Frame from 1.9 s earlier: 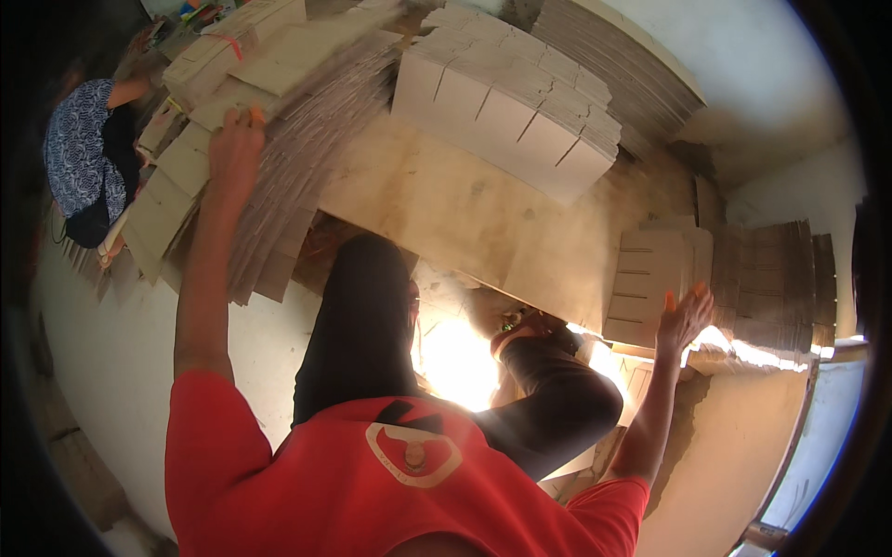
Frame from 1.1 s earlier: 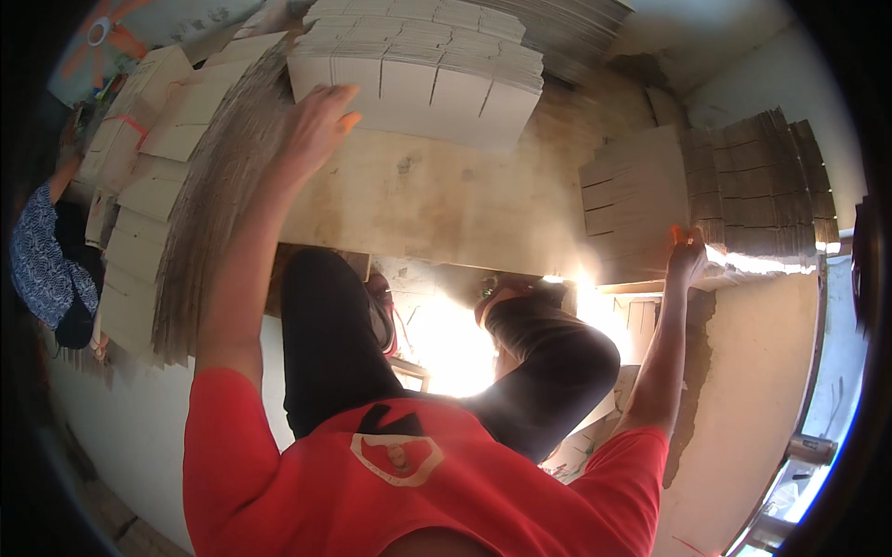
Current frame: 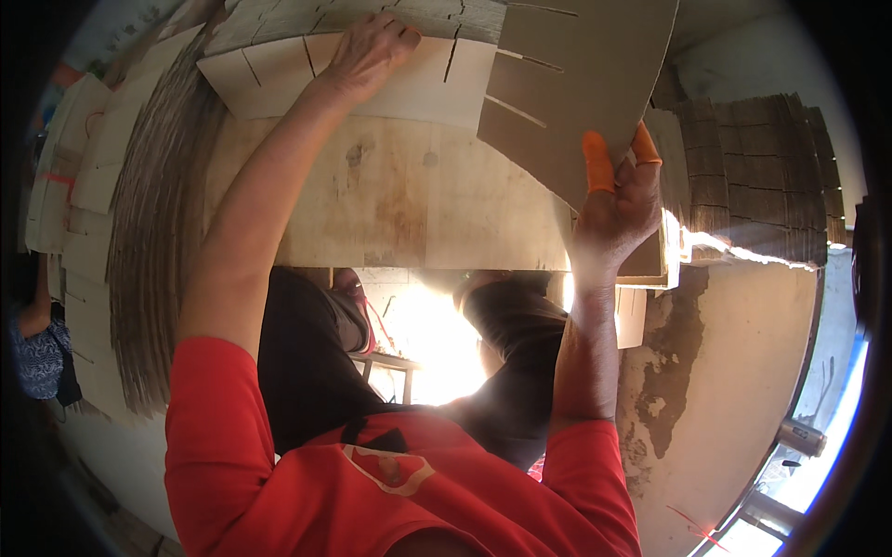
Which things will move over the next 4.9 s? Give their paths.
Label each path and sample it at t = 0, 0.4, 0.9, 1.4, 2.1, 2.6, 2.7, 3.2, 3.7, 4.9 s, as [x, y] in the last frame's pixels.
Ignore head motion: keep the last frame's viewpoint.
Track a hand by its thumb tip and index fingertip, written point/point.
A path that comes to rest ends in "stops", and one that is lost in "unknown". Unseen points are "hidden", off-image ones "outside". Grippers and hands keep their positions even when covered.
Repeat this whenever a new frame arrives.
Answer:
short slotted cardboard sheet: [574, 84] [559, 88] [545, 93] [537, 92] [545, 80] [549, 82] [552, 87] [565, 93] [548, 102] [529, 73]
long slotted cardboard strip: [348, 81] [349, 82] [352, 117] [398, 163] [418, 194] [419, 208] [421, 212] [418, 233] [420, 232] [418, 264]
long slotted cardboard strip: hidden hidden [356, 76] [356, 76] [358, 80] [343, 112] [342, 116] [351, 121] [376, 126] [407, 206]
left hand: [394, 45]/[407, 37] [398, 68]/[412, 56] [428, 109]/[436, 111] [482, 185]/[494, 171] [408, 55]/[427, 46] [427, 80]/[443, 71] [426, 83]/[442, 75] [431, 101]/[445, 96] [444, 118]/[459, 116] [384, 45]/[398, 35]
right hand: [595, 138]/[628, 113] [576, 140]/[606, 113] [566, 147]/[597, 118] [548, 156]/[562, 133] [554, 159]/[579, 132] [561, 177]/[593, 144] [565, 181]/[600, 148] [575, 210]/[608, 168] [562, 201]/[594, 164] [528, 200]/[556, 159]

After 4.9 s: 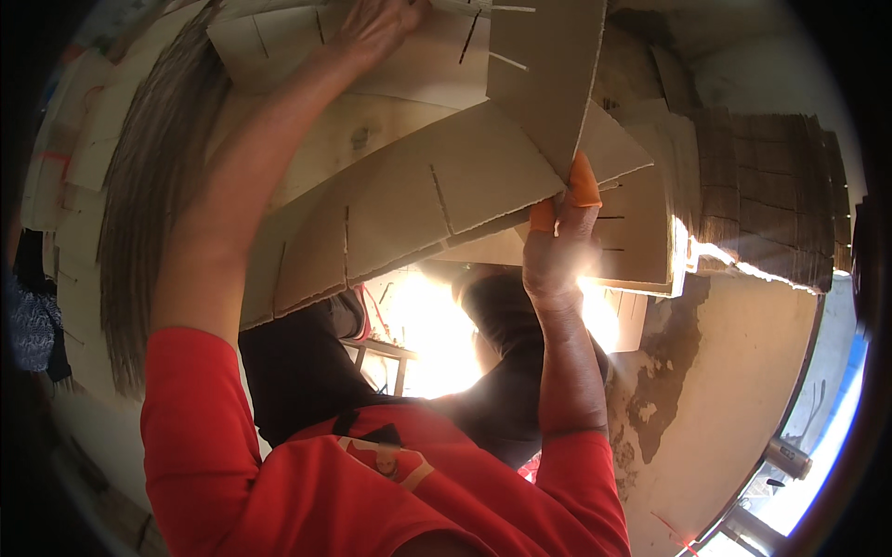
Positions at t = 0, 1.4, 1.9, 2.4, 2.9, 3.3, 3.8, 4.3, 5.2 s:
short slotted cardboard sheet: [546, 63] [520, 66] [525, 66] [522, 83] [523, 114] [517, 119] [515, 125] [508, 152] [534, 196]
long slotted cardboard strip: [418, 253] [411, 254] [413, 252] [413, 262] [416, 263] [418, 259] [418, 260] [415, 238] [413, 217]
long slotted cardboard strip: [411, 195] [408, 221] [408, 219] [407, 228] [411, 222] [409, 222] [409, 224] [411, 201] [406, 171]
long slotted cardboard strip: [362, 56] [405, 162] [403, 162] [402, 174] [404, 180] [405, 183] [405, 191] [399, 169] [393, 130]
long slotted cardboard strip: hidden [357, 54] [353, 54] [353, 66] [363, 106] [362, 101] [367, 103] [369, 108] [380, 91]
left hand: [395, 25]/[410, 16] [443, 31]/outside [410, 25]/[421, 18] [425, 42]/[440, 36] [432, 71]/[444, 65] [423, 74]/[443, 65] [428, 85]/[452, 71] [431, 88]/[435, 69] [298, 129]/[301, 97]
right hand: [538, 194]/[569, 155] [529, 199]/[557, 154] [538, 200]/[565, 155] [536, 215]/[562, 168] [542, 229]/[572, 179] [541, 235]/[564, 180] [540, 239]/[563, 184] [542, 212]/[548, 154] [638, 222]/[664, 204]

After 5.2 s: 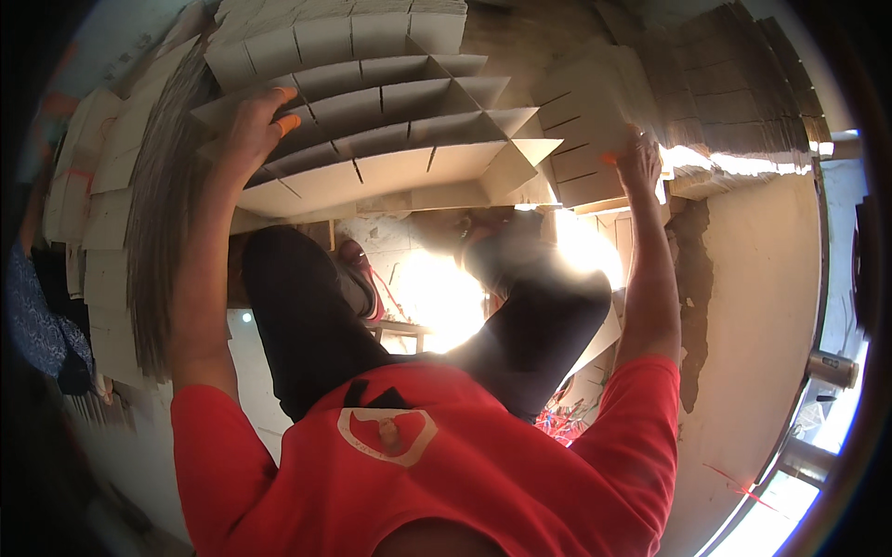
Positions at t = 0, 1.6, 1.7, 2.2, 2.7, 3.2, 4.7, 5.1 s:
short slotted cardboard sheet: [481, 123] hidden hidden hidden hidden [459, 126] [475, 110] [471, 110]
long slotted cardboard strip: [394, 173] [333, 189] [333, 190] [338, 185] [341, 188] [342, 186] [395, 171] [396, 171]
long slotted cardboard strip: [383, 139] [313, 145] [313, 145] [313, 145] [313, 145] [313, 145] [377, 137] [374, 138]
long slotted cardboard strip: [365, 106] [294, 119] [294, 119] [294, 119] [294, 119] [294, 119] [357, 107] [354, 107]
long slotted cardboard strip: [348, 77] [275, 94] [275, 94] [275, 94] [275, 94] [275, 94] [339, 79] [335, 81]
short slotted cardboard sheet: [588, 132] [448, 90] [449, 90] [428, 96] [409, 101] [411, 108] [409, 120] [406, 121]
short slotted cardboard sheet: hidden hidden hidden hidden [557, 119] [557, 119] [589, 137] [602, 119]
left hand: [290, 117]/[290, 92] [363, 173]/[357, 172] [363, 172]/[357, 173] [364, 169]/[362, 166] [376, 171]/[371, 161] [374, 166]/[369, 160] [335, 173]/[327, 152] [326, 171]/[317, 152]
right hand: [610, 153]/[630, 130] [494, 83]/[490, 27] [494, 82]/[489, 26] [446, 94]/[434, 46] [448, 132]/[428, 78] [448, 120]/[426, 84] [620, 151]/[639, 138] [637, 138]/[645, 140]

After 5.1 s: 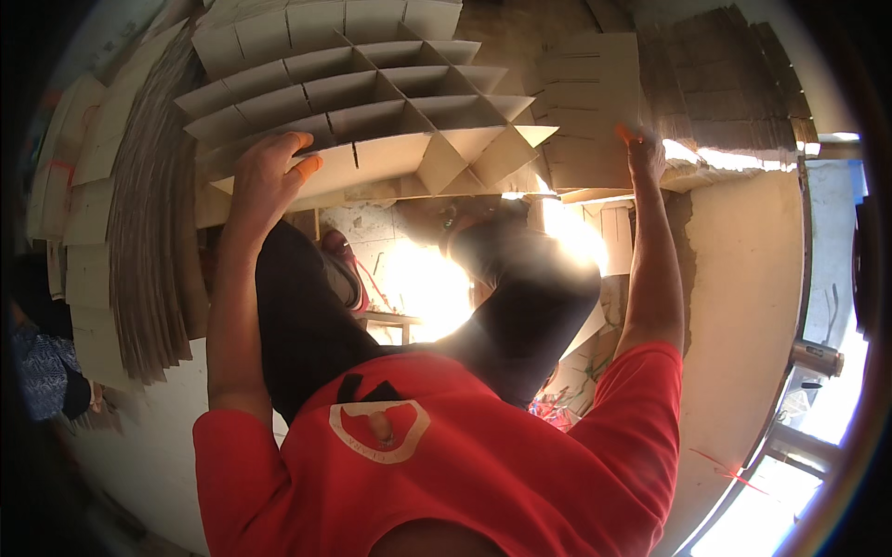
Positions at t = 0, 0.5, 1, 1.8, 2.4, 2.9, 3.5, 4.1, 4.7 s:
short slotted cardboard sheet: [470, 97] hidden hidden hidden [456, 86] [479, 98] [462, 98] hidden hidden
long slotted cardboard strip: [387, 159] [343, 165] [337, 171] [341, 165] [345, 165] [367, 158] [366, 161] [306, 179] [302, 180]
long slotted cardboard strip: [365, 124] [315, 133] [297, 128] [297, 128] [297, 128] [347, 123] [344, 123] hidden hidden
long slotted cardboard strip: [346, 92] [295, 103] [272, 105] [272, 105] [272, 105] [327, 90] [321, 95] hidden hidden
long slotted cardboard strip: [328, 64] [276, 78] [252, 81] [252, 81] [252, 81] [312, 64] [304, 69] hidden hidden
short slotted cardboard sheet: [591, 111] [499, 38] [371, 80] [327, 93] [333, 118] [333, 120] [335, 123] hidden hidden
short slotted cardboard sheet: hidden hidden hidden [554, 115] [554, 115] [575, 121] [598, 25] [225, 116] [211, 121]
left hand: [315, 158]/[305, 138] [313, 164]/[310, 146] [318, 161]/[316, 153] [322, 157]/[320, 145] [319, 157]/[318, 142] [282, 174]/[272, 142] [269, 174]/[259, 146] [276, 172]/[273, 159] [278, 169]/[276, 156]
right hand: [626, 131]/[633, 133] [569, 27]/outside [414, 62]/[409, 8] [367, 122]/[340, 59] [373, 154]/[347, 113] [601, 144]/[626, 122] [633, 57]/[658, 43] [334, 63]/[333, 3] [314, 57]/[308, 2]

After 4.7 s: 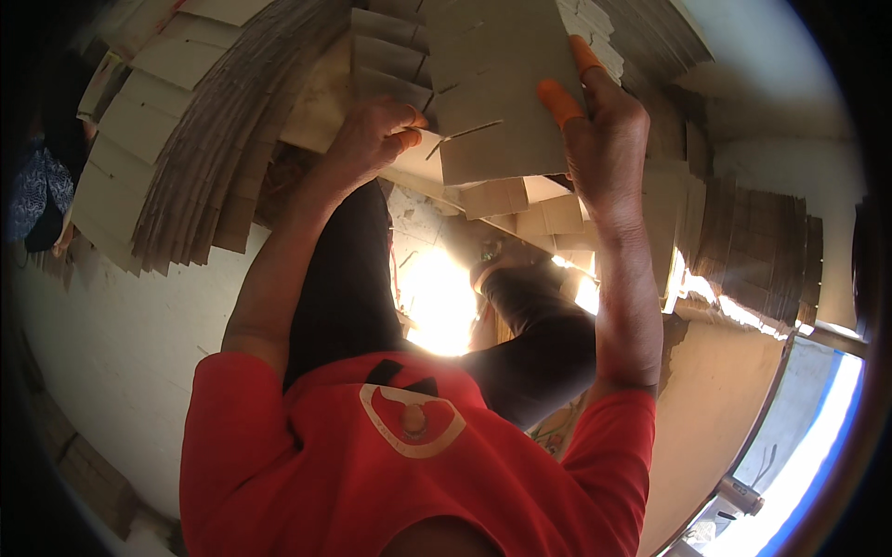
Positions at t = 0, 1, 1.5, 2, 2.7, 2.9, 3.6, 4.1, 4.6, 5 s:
short slotted cardboard sheet: hidden [579, 144] [561, 130] hidden hidden hidden hidden hidden hidden hidden
long slotted cardboard strip: [432, 162] [473, 183] [477, 174] hidden hidden hidden hidden hidden hidden hidden
short slotted cardboard sheet: hidden [546, 128] [509, 122] hidden hidden hidden hidden hidden hidden hidden
short slotted cardboard sheet: hidden [500, 107] [439, 108] hidden hidden hidden hidden hidden hidden hidden
short slotted cardboard sheet: [499, 86] [433, 82] [373, 74] hidden hidden hidden hidden hidden hidden hidden
cardboard divider grid: hidden hidden hidden [471, 90] [146, 87] [159, 84] outside stops
short slotted cardboard sheet: hidden [647, 231] [647, 231] [647, 231] [647, 231] [647, 231] [651, 231] [665, 221] [683, 143] [671, 136]
long slotted cardboard strip: hidden hidden hidden [486, 46] [486, 46] [486, 46] [486, 46] [491, 49] [479, 92] [476, 106]
left hand: [416, 138]/[420, 125] [419, 132]/[427, 120] [421, 130]/[452, 81] [447, 91]/[467, 76] [208, 72]/[210, 54] [208, 76]/[208, 67] [520, 46]/[531, 28] [540, 47]/[550, 41] [537, 104]/[544, 102] [543, 123]/[548, 124]
right hand: [551, 86]/[575, 40] [454, 134]/[451, 101] [556, 93]/[584, 80] [529, 169]/[542, 160] [681, 228]/[699, 208] [678, 249]/[696, 237] [652, 262]/[676, 258] [681, 261]/[683, 269] [690, 193]/[701, 183] [668, 174]/[687, 164]

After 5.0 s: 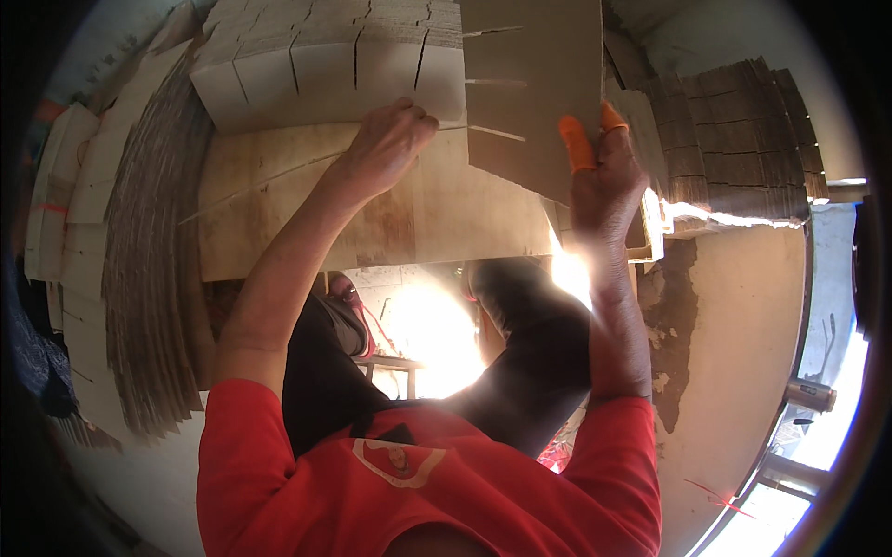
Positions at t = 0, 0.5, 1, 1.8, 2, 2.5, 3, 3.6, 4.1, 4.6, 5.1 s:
short slotted cardboard sheet: [534, 86] [482, 82] [504, 83] [493, 61] [489, 66] [491, 76] [475, 55] [472, 49] [476, 56] [479, 75] [483, 69]
long slotted cardboard strip: [348, 153] [362, 175] [395, 203] [396, 210] [396, 218] [404, 214] [404, 233] [415, 240] [415, 244] stops
long slotted cardboard strip: [328, 86] [328, 86] [328, 86] [322, 93] [329, 107] [364, 126] [391, 186] [396, 189] [393, 199] stops
long slotted cardboard strip: hidden hidden hidden hidden [319, 78] [319, 78] [319, 78] [327, 79] [325, 94] [335, 111] [343, 126]
left hand: [413, 138]/[418, 137] [447, 169]/[455, 167] [449, 171]/[444, 134] [386, 72]/[398, 68] [405, 86]/[413, 83] [447, 119]/[457, 115] [401, 68]/[395, 31] [372, 47]/[388, 32] [378, 67]/[397, 59] [402, 79]/[413, 77] [406, 88]/[416, 82]
right hand: [571, 126]/[590, 99] [528, 140]/[535, 115] [524, 150]/[533, 128] [523, 141]/[534, 110] [519, 142]/[531, 113] [517, 149]/[527, 147] [515, 157]/[520, 137] [514, 156]/[518, 128] [516, 160]/[521, 131] [513, 169]/[524, 146] [516, 185]/[525, 147]

